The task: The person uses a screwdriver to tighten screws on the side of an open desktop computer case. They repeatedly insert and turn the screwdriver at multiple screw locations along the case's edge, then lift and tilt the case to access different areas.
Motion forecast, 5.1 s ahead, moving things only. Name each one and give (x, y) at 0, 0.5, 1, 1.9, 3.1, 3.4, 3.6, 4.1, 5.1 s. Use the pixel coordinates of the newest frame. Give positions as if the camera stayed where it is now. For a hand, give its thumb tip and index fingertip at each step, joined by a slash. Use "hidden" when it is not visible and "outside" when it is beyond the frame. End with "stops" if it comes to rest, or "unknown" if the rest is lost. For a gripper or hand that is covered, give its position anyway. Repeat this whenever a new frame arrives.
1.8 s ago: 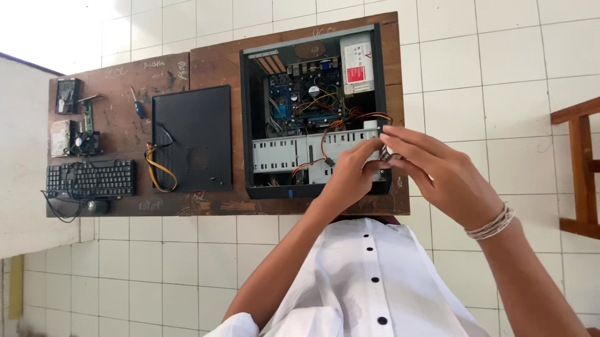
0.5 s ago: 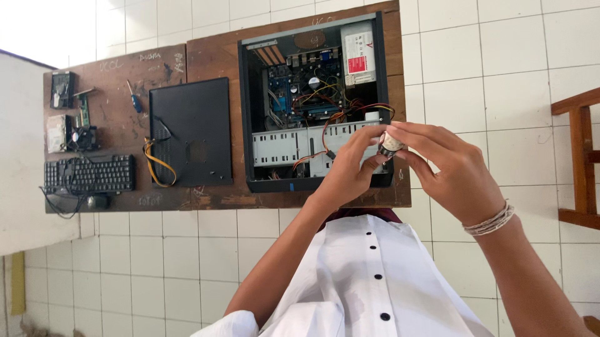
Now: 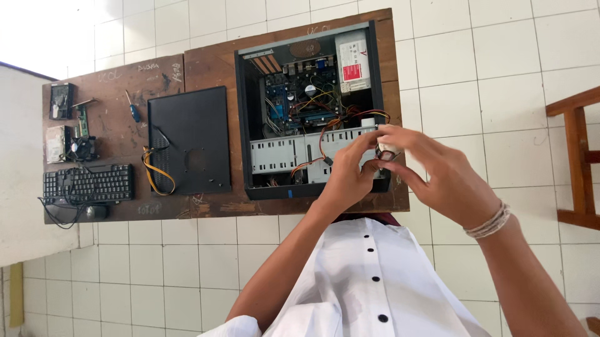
red and white screwdriver: (387, 152) (385, 150) (384, 148) (386, 149) (397, 145) (396, 149) (394, 150) (392, 148) (248, 178)
left hand: (373, 160)/(385, 134) (385, 156)/(388, 134) (383, 167)/(386, 125) (378, 160)/(387, 133) (316, 173)/(321, 160) (368, 184)/(373, 170) (368, 184)/(373, 170) (365, 183)/(371, 172) (222, 189)/(222, 185)
right hand: (389, 168)/(381, 142) (376, 156)/(381, 137) (388, 160)/(386, 136) (380, 160)/(390, 136) (395, 111)/(385, 110) (399, 115)/(388, 112) (397, 114)/(386, 113) (394, 114)/(385, 116) (236, 169)/(240, 162)

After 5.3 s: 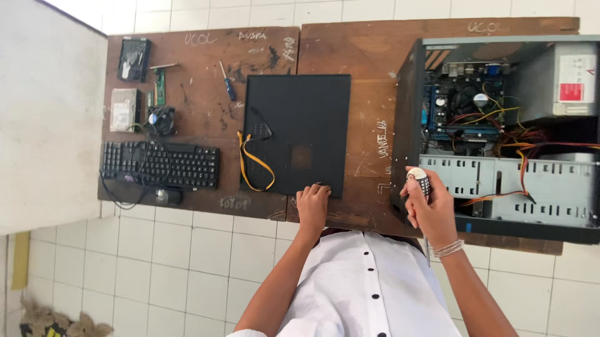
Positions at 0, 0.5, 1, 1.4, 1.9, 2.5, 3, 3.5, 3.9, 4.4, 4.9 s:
red and white screwdriver: (421, 189) (461, 200) (532, 181) (536, 194) outside (592, 275) outside outside outside outside outside
left hand: (330, 190)/(329, 190) (338, 190)/(337, 189) (439, 170)/(441, 164) (449, 175)/(450, 173) (423, 113)/(416, 123) (430, 48)/(425, 57) (386, 87)/(385, 91) (375, 160)/(374, 160) (425, 174)/(432, 174) (517, 95)/(509, 106) (518, 98)/(509, 109)
right hand: (412, 180)/(409, 170) (468, 171)/(454, 161) (589, 168)/(577, 168) (582, 175)/(567, 173) outside (587, 222)/(576, 234) outside outside outside outside outside

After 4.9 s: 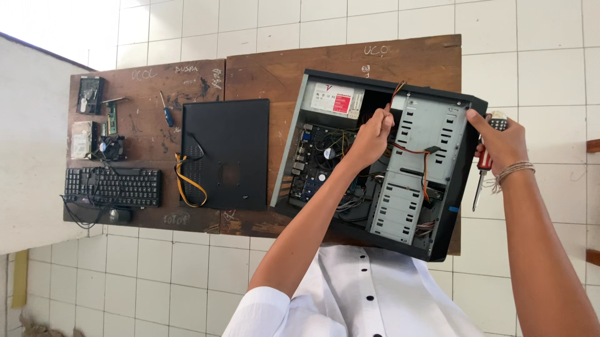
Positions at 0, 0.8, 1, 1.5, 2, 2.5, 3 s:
red and white screwdriver: (486, 159) (485, 186) (472, 231) (503, 171) (486, 102) (437, 234) (481, 188)
open desktop computer case: (378, 161) (376, 162) (375, 164) (386, 151) (384, 142) stops
left hand: (388, 119)/(386, 128) (357, 128)/(368, 106) (276, 138)/(273, 122) (290, 188)/(297, 174) (262, 182)/(268, 171) (269, 126)/(274, 133) (278, 187)/(284, 193)
right hand: (469, 110)/(485, 125) (470, 139)/(474, 143) (445, 197)/(457, 195) (465, 155)/(476, 146) (458, 105)/(468, 96) (416, 206)/(452, 195) (448, 164)/(472, 136)

